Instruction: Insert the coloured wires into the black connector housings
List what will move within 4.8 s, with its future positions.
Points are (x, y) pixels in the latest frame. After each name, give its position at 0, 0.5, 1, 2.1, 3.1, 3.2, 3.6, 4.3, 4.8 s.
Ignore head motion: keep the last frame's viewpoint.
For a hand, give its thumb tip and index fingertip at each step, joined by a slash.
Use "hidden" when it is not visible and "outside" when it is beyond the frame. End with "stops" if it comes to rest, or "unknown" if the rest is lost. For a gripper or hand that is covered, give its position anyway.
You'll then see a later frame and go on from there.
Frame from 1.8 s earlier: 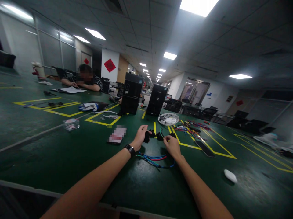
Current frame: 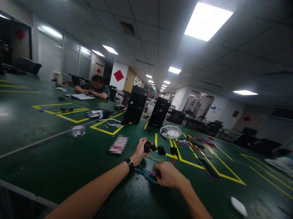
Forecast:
black connector housing: (147, 147) (149, 147) (152, 148) (154, 150) (152, 147) (152, 145) (151, 146) (143, 138) (159, 152)
red wire: (173, 162) (180, 168) (177, 170) (181, 169) (181, 170) (181, 169) (178, 170) (173, 167) (166, 170)
left hand: (147, 139)/(147, 139) (148, 141)/(150, 140) (152, 143)/(155, 141) (155, 145)/(157, 141) (154, 148)/(155, 142) (154, 146)/(154, 140) (151, 141)/(154, 138) (137, 130)/(139, 129) (156, 146)/(158, 144)
right hand: (160, 177)/(157, 176) (160, 157)/(161, 165) (158, 150)/(158, 160) (158, 152)/(159, 163) (153, 157)/(152, 165) (154, 158)/(151, 164) (154, 158)/(152, 165) (153, 155)/(150, 148) (160, 157)/(160, 145)

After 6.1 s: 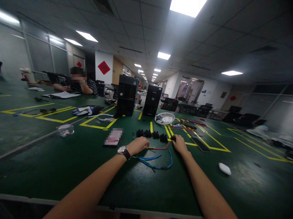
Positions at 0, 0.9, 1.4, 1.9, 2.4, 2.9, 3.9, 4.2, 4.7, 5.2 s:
black connector housing: (174, 138) (163, 138) stops
black connector housing: (140, 133) (140, 131) (140, 131) (147, 137) (148, 137) (148, 138) (151, 136) (151, 136) (147, 134) (127, 127)
blue wire: (163, 168) (143, 159) (142, 161) (151, 151) (150, 149) (150, 152) (167, 145) (170, 144) (152, 147) (154, 145)
left hand: (148, 147)/(149, 148) (136, 125)/(138, 125) (137, 125)/(140, 124) (148, 129)/(152, 129) (150, 129)/(153, 131) (149, 130)/(153, 131) (153, 135)/(156, 135) (155, 135)/(157, 135) (152, 133)/(153, 131) (124, 124)/(129, 124)
right hand: (174, 140)/(172, 138) (143, 159)/(142, 154) (145, 154)/(144, 155) (148, 141)/(149, 146) (149, 141)/(152, 147) (148, 141)/(153, 147) (150, 142)/(154, 152) (150, 142)/(155, 152) (150, 139)/(152, 150) (143, 149)/(143, 156)

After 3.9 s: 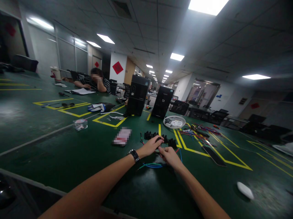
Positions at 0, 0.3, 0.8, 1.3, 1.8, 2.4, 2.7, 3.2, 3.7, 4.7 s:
black connector housing: (160, 141) (160, 140) (157, 138) (136, 128) (148, 128) (181, 138) (183, 146) stops
blue wire: (180, 155) (182, 155) (163, 154) (164, 152) (161, 153) (157, 155) stops
green wire: (150, 165) (150, 165) (150, 165) (150, 165) (150, 165) (150, 165) (150, 165) (144, 169) (147, 171) (160, 146)
left hand: (163, 140)/(165, 140) (165, 140)/(167, 139) (162, 137)/(163, 135) (133, 124)/(138, 125) (144, 122)/(150, 123) (163, 156)/(164, 144) (156, 154)/(158, 151) (155, 150)/(158, 149) (150, 141)/(152, 136) (151, 140)/(152, 130)
right hand: (158, 146)/(161, 157) (159, 146)/(163, 157) (159, 144)/(161, 155) (151, 154)/(150, 160) (158, 146)/(159, 132) (180, 143)/(182, 134) (185, 149)/(185, 141) (152, 164)/(151, 161) (148, 171)/(149, 169) (162, 146)/(160, 144)

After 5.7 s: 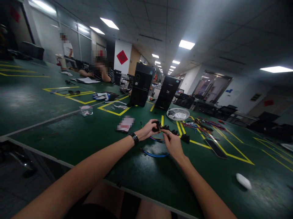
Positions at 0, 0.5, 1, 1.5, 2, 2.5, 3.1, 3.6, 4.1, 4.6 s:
black connector housing: (157, 127) (156, 126) (156, 124) (153, 123) (154, 120) (147, 117) (146, 119) hidden hidden hidden
green wire: (163, 132) (162, 132) (160, 134) (157, 132) (159, 127) (150, 135) stops
blue wire: (157, 156) (157, 156) (157, 156) (157, 156) (157, 156) (157, 156) (153, 151) (161, 148) stops
left hand: (157, 128)/(158, 120) (159, 128)/(158, 120) (160, 129)/(156, 117) (153, 118)/(157, 120) (152, 115)/(156, 114) (144, 110)/(146, 113) (152, 116)/(152, 118) (159, 129)/(161, 122) (160, 134)/(156, 123) (157, 133)/(156, 121)
right hand: (164, 134)/(161, 130) (165, 134)/(161, 130) (161, 136)/(158, 132) (160, 135)/(156, 137) (162, 131)/(158, 131) (157, 139)/(155, 134) (152, 153)/(152, 152) (163, 137)/(160, 137) (165, 133)/(163, 133) (163, 135)/(159, 131)

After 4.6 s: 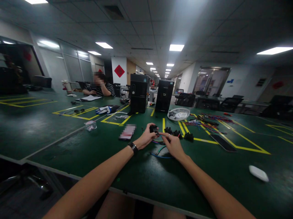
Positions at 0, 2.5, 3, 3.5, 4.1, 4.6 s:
black connector housing: (154, 130) (153, 128) (160, 129) (161, 128) (164, 125) (155, 128)
left hand: (157, 136)/(154, 125) (135, 116)/(138, 117) (163, 125)/(162, 125) (164, 126)/(165, 125) (169, 131)/(166, 122) (161, 135)/(156, 123)
right hand: (163, 137)/(159, 134) (163, 139)/(160, 139) (157, 157)/(156, 156) (158, 149)/(157, 148) (175, 130)/(173, 130) (166, 135)/(163, 132)

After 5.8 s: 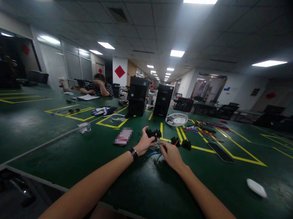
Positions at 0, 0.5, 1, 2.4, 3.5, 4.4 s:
black connector housing: (186, 144) (186, 144) (186, 144) (176, 139) (180, 146) (180, 144)
black connector housing: hidden hidden (132, 126) hidden (136, 129) (149, 137)
red wire: hidden hidden (148, 147) (173, 157) (189, 175) (238, 186)
blue wire: hidden hidden (148, 148) (166, 153) (178, 174) (228, 178)
green wire: hidden hidden (145, 146) (168, 161) (171, 171) hidden
blue wire: (153, 154) (153, 154) (148, 156) hidden (180, 178) hidden
left hand: (157, 138)/(149, 127) (150, 129)/(148, 123) (128, 121)/(130, 119) (165, 157)/(169, 147) (135, 123)/(137, 125) (148, 132)/(151, 130)
right hand: (160, 146)/(157, 143) (155, 148)/(152, 152) (154, 151)/(151, 152) (177, 144)/(174, 132) (187, 178)/(186, 180) (184, 151)/(182, 149)

